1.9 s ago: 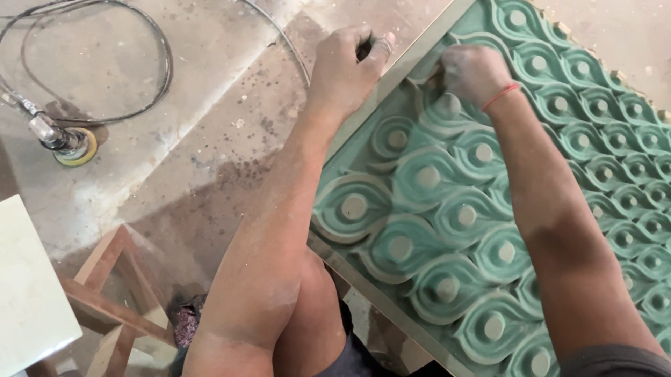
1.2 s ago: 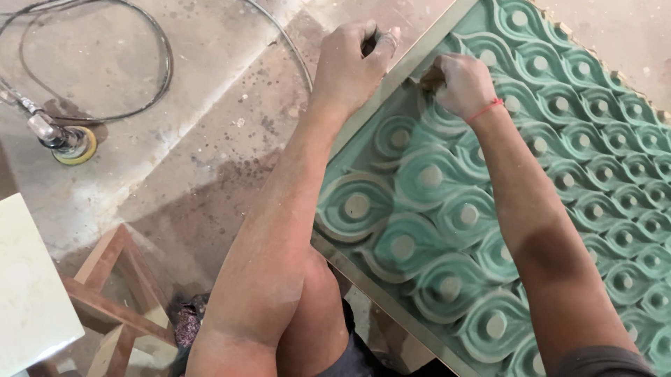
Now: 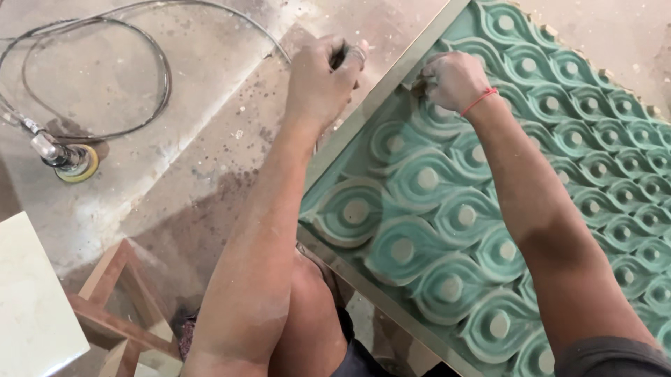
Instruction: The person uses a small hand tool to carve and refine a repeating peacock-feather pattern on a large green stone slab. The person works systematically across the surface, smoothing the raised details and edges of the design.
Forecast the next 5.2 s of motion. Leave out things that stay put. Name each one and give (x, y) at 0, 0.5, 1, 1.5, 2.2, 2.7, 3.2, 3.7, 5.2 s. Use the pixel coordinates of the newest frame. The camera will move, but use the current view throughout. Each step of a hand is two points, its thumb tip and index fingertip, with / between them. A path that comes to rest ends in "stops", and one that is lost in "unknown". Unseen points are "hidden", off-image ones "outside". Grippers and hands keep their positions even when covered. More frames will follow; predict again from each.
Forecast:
small folded piece of pale sandpaper: (415, 84) (480, 105) (462, 74) (459, 74) (484, 113) (482, 107) (488, 120) (503, 126) (460, 129)
left hand: (363, 42)/(353, 71) (375, 44)/(362, 72) (381, 43)/(369, 72) (368, 45)/(357, 73) (370, 49)/(358, 76) (389, 53)/(373, 79) (389, 57)/(373, 80) (384, 53)/(370, 79) (381, 49)/(363, 79)
right hand: (436, 90)/(430, 74) (472, 110)/(482, 100) (455, 75)/(470, 60) (449, 76)/(461, 64) (481, 119)/(484, 106) (473, 115)/(484, 104) (488, 122)/(489, 111) (507, 126)/(505, 111) (464, 130)/(451, 129)

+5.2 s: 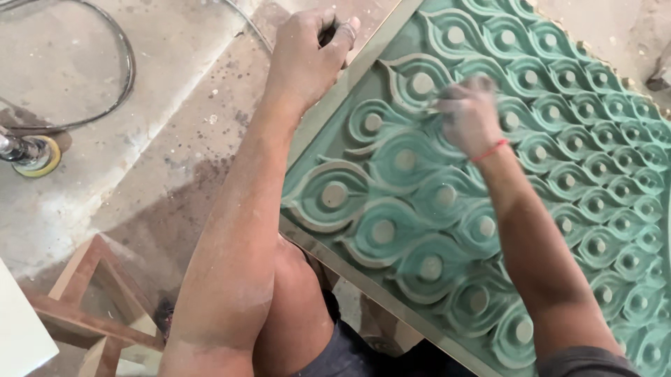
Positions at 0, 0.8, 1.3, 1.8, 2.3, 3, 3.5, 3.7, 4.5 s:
small folded piece of pale sandpaper: (440, 107) (414, 90) (406, 77) (423, 86) (409, 72) (410, 85) (401, 61) (406, 66) (396, 70)
left hand: (355, 21)/(337, 54) (342, 14)/(332, 43) (335, 12)/(327, 42) (318, 19)/(310, 53) (340, 16)/(328, 49) (334, 22)/(325, 51) (330, 16)/(323, 46) (333, 16)/(327, 45) (318, 23)/(313, 49)
right hand: (445, 108)/(432, 107) (415, 98)/(408, 93) (417, 85)/(416, 70) (418, 98)/(425, 83) (409, 76)/(411, 64) (400, 90)/(417, 72) (400, 68)/(405, 57) (395, 78)/(400, 61) (401, 78)/(403, 77)

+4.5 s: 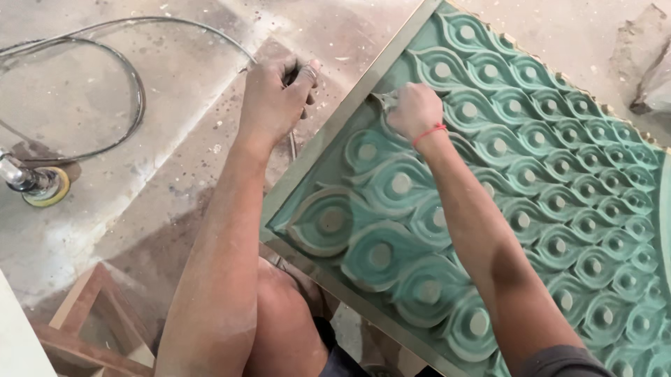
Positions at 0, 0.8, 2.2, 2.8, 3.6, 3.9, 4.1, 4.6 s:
small folded piece of pale sandpaper: (390, 102) (414, 87) (432, 127) (419, 134) (430, 128) (435, 127) (452, 123) (465, 135)
left hand: (315, 64)/(312, 87) (315, 63)/(312, 88) (324, 62)/(319, 87) (345, 57)/(335, 85) (330, 64)/(328, 83) (330, 70)/(327, 91) (331, 66)/(328, 88) (350, 67)/(343, 90)
right hand: (395, 109)/(397, 107) (414, 95)/(419, 80) (442, 134)/(426, 129) (432, 140)/(421, 132) (440, 138)/(431, 126) (445, 140)/(437, 127) (453, 131)/(448, 128) (472, 142)/(461, 134)

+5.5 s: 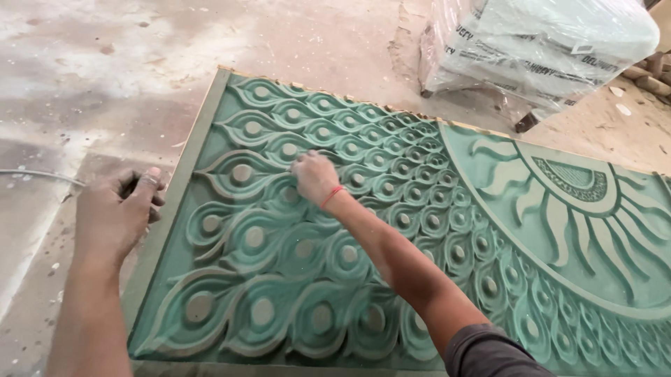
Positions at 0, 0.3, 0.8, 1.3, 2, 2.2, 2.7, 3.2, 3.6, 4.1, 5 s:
small folded piece of pale sandpaper: (296, 167) (289, 164) (323, 158) (269, 153) (262, 162) (277, 166) (344, 152) (309, 136) (273, 143) (293, 131) (304, 132)
left hand: (155, 174)/(159, 190) (175, 170)/(177, 182) (149, 166)/(152, 189) (142, 173)/(142, 197) (139, 179)/(145, 198) (147, 174)/(152, 193) (126, 183)/(135, 174) (111, 203)/(126, 181) (127, 204)/(144, 185) (143, 190)/(150, 182) (135, 200)/(142, 194)
right hand: (304, 176)/(300, 173) (293, 172)/(287, 171) (315, 149)/(320, 150) (271, 156)/(268, 142) (266, 166)/(263, 154) (282, 171)/(277, 160) (339, 155)/(341, 144) (306, 139)/(307, 132) (281, 143)/(272, 137) (288, 136)/(284, 132) (296, 136)/(302, 127)

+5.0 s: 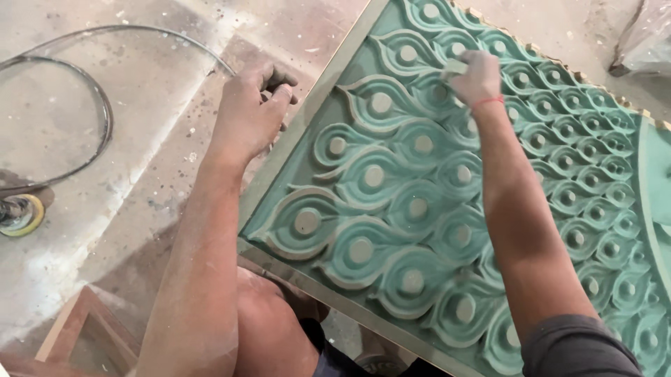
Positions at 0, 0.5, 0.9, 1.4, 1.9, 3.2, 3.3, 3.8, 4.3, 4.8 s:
small folded piece of pale sandpaper: (454, 70) (421, 77) (454, 66) (478, 78) (486, 69) (455, 77) (467, 88) (456, 81) (454, 81) (461, 88)
left hand: (284, 89)/(289, 85) (311, 88)/(316, 83) (309, 82)/(316, 78) (306, 79)/(311, 76) (310, 80)/(317, 75) (304, 93)/(307, 95) (308, 93)/(311, 93) (304, 97)/(303, 102) (301, 99)/(301, 102) (312, 96)/(316, 95)
right hand: (443, 72)/(455, 63) (420, 85)/(420, 66) (440, 79)/(444, 67) (472, 87)/(480, 70) (478, 76)/(482, 69) (446, 88)/(459, 69) (451, 92)/(464, 72) (446, 91)/(461, 73) (443, 90)/(461, 73) (459, 93)/(462, 74)

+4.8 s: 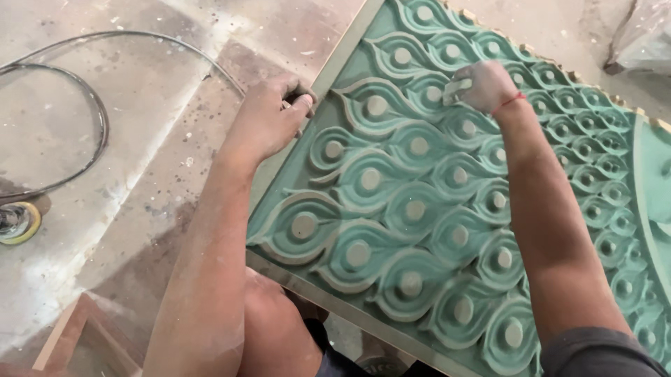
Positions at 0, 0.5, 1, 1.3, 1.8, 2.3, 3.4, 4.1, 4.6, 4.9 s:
small folded piece of pale sandpaper: (456, 89) (453, 97) (443, 100) (424, 87) (429, 76) (437, 59) (407, 101) (405, 102) (374, 96) (371, 81)
left hand: (308, 99)/(312, 98) (308, 105)/(309, 103) (306, 100)/(306, 102) (324, 99)/(323, 98) (304, 96)/(313, 93) (306, 91)/(314, 90) (299, 96)/(305, 93) (309, 91)/(311, 89) (319, 90)/(322, 86) (311, 89)/(316, 88)
right hand: (455, 94)/(457, 75) (453, 96)/(450, 94) (444, 101)/(441, 97) (424, 91)/(428, 83) (425, 86)/(433, 70) (437, 59)/(441, 50) (408, 104)/(398, 101) (404, 109)/(399, 101) (368, 99)/(372, 94) (371, 92)/(380, 84)

